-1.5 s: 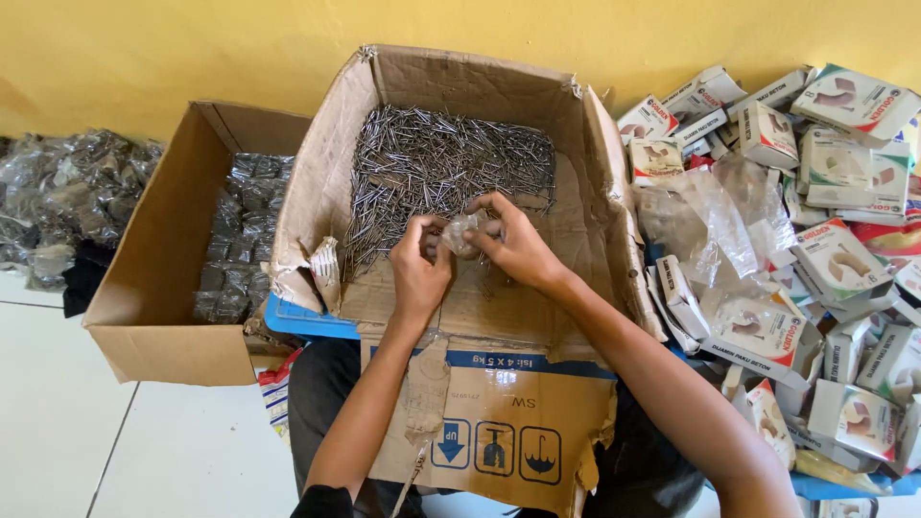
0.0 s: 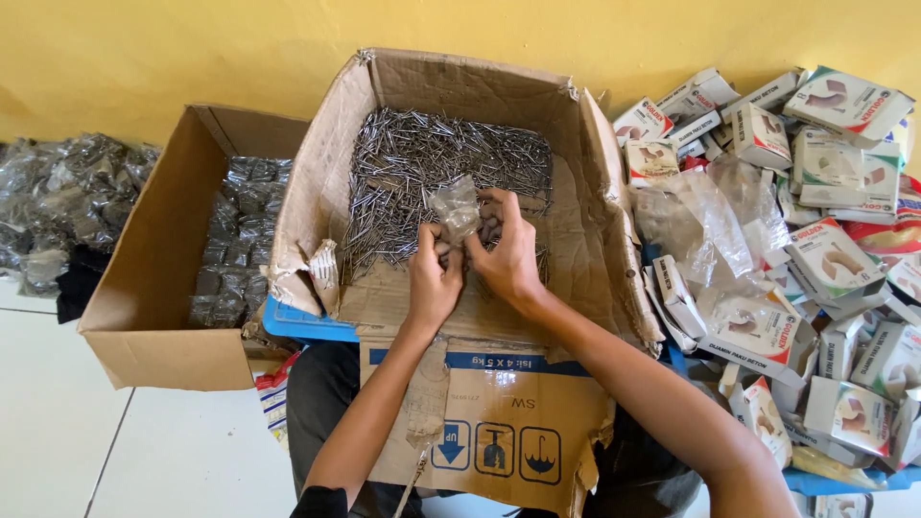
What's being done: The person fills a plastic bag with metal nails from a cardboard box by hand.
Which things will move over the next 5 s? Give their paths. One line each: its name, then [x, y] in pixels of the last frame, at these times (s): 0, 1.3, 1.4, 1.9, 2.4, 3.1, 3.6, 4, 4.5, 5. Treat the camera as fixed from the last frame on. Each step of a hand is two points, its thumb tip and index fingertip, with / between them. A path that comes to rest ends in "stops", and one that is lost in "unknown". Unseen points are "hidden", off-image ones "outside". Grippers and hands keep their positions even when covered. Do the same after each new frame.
small clear plastic bag: [456, 211] [448, 241] [445, 242] [463, 232] [468, 228] [464, 225] [452, 235] [469, 231] [459, 235] [455, 244]
left hand: [455, 248]/[453, 238] [403, 218]/[410, 217] [449, 227]/[448, 233] [483, 251]/[460, 246] [476, 248]/[463, 259] [457, 253]/[446, 255] [439, 245]/[431, 247] [464, 258]/[458, 260] [455, 249]/[445, 249] [434, 245]/[442, 239]
right hand: [468, 232]/[481, 192] [467, 243]/[468, 247] [468, 243]/[466, 246] [486, 231]/[486, 216] [485, 229]/[488, 221] [483, 239]/[489, 236] [460, 261]/[467, 258] [486, 232]/[497, 234] [474, 252]/[479, 251] [480, 258]/[480, 250]

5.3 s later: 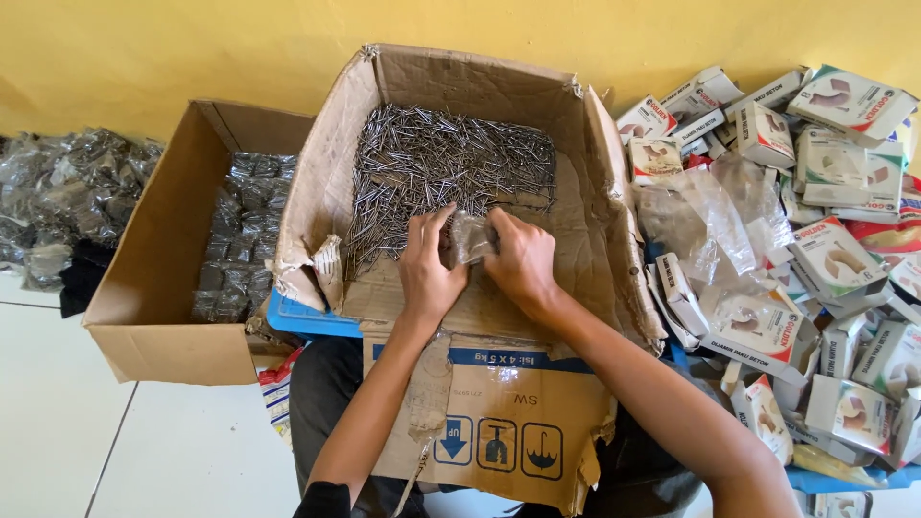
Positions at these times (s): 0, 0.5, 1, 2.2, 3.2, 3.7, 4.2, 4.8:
small clear plastic bag: [469, 239] [470, 222] [441, 212] [466, 225] [457, 237] [459, 228] [450, 241] [473, 226]
left hand: [457, 242]/[453, 207] [466, 242]/[466, 239] [430, 208]/[433, 219] [465, 238]/[459, 230] [471, 248]/[466, 231] [467, 246]/[456, 230] [446, 254]/[438, 238] [462, 243]/[464, 223]
right hand: [493, 248]/[494, 238] [473, 243]/[476, 231] [478, 254]/[472, 221] [484, 224]/[478, 213] [470, 243]/[473, 250] [472, 233]/[473, 233] [502, 251]/[496, 225] [507, 223]/[501, 214]

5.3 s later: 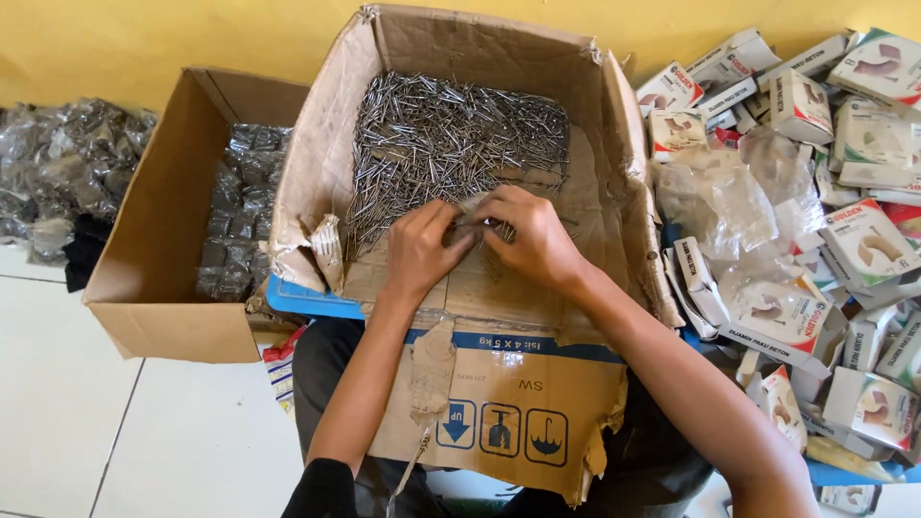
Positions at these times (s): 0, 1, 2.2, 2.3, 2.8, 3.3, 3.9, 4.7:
left hand: [476, 229]/[461, 218] [470, 222]/[460, 218] [464, 217]/[458, 213] [466, 210]/[459, 211] [463, 220]/[454, 210] [478, 235]/[460, 218] stops
right hand: [482, 232]/[475, 224] [476, 219]/[475, 224] [508, 213]/[504, 200] [505, 218]/[502, 210] [507, 206]/[502, 188] [473, 220]/[473, 215] [475, 221]/[482, 216] [477, 220]/[482, 188]

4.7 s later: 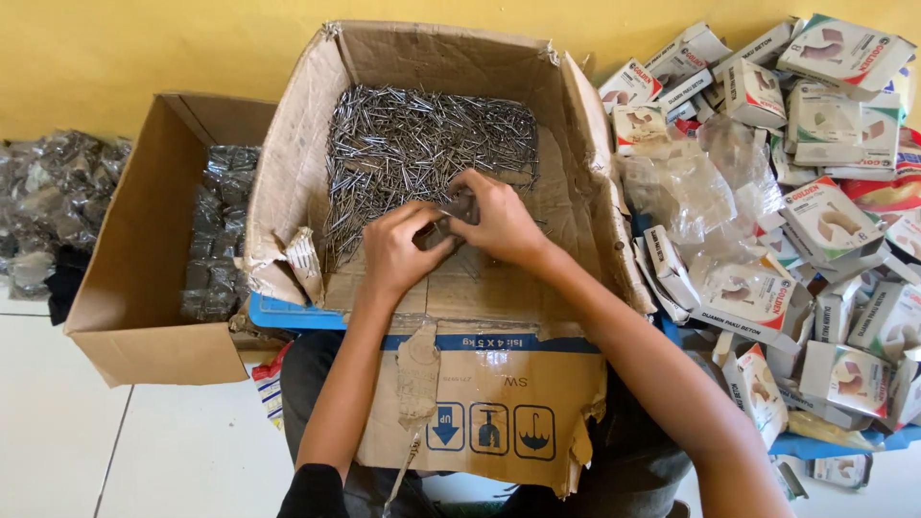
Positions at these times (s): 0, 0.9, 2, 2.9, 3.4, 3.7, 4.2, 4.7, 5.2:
small clear plastic bag: [448, 217] [424, 223] [432, 205] [441, 210] [430, 212] [416, 202] [436, 157] [420, 186] [436, 202]
left hand: [455, 235]/[442, 222] [426, 204]/[418, 221] [435, 219]/[426, 221] [433, 218]/[441, 195] [426, 210]/[421, 220] [418, 197]/[420, 200] [433, 161]/[440, 156] [429, 191]/[420, 176] [443, 214]/[439, 200]
right hand: [448, 221]/[450, 190] [458, 254]/[444, 199] [451, 227]/[453, 178] [458, 224]/[460, 215] [480, 237]/[482, 199] [488, 226]/[484, 207] [490, 222]/[486, 206] [487, 173]/[478, 166] [451, 184]/[442, 153]

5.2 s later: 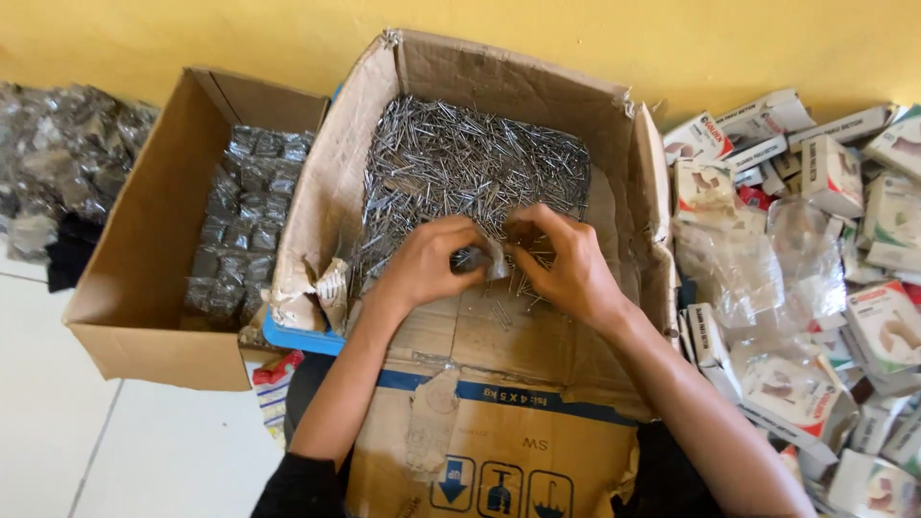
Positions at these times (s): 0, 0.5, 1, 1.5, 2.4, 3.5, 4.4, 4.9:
small bunch of metal nails: [524, 237] [515, 273] [522, 262] [529, 252] [521, 240] hidden [528, 250] [529, 245]
right hand: [509, 253]/[506, 222] [503, 274]/[498, 264] [529, 288]/[527, 254] [530, 263]/[528, 245] [514, 247]/[503, 218] [527, 270]/[530, 241] [526, 258]/[524, 248] [527, 273]/[521, 258]

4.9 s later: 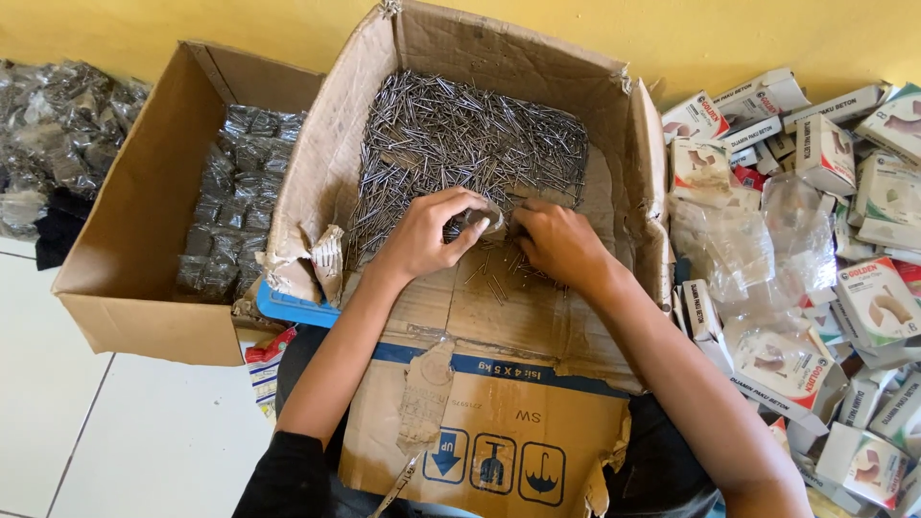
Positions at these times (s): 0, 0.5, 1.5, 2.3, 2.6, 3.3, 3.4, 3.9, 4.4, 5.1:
small bunch of metal nails: [526, 210] [528, 200] hidden [502, 225] hidden hidden hidden [534, 207] [530, 203] [496, 220]
left hand: [488, 223]/[489, 216] [488, 230]/[489, 218] [486, 221]/[487, 208] [485, 243]/[488, 220] [488, 234]/[488, 217] [487, 224]/[485, 209] [488, 224]/[486, 209] [494, 225]/[493, 205] [491, 226]/[494, 209] [481, 238]/[486, 212]
right hand: [524, 242]/[517, 227] [515, 200]/[513, 193] [524, 242]/[517, 227] [494, 224]/[489, 215] [527, 216]/[524, 198] [529, 243]/[520, 213] [531, 241]/[524, 213] [525, 214]/[526, 205] [522, 207]/[516, 197] [505, 224]/[493, 216]

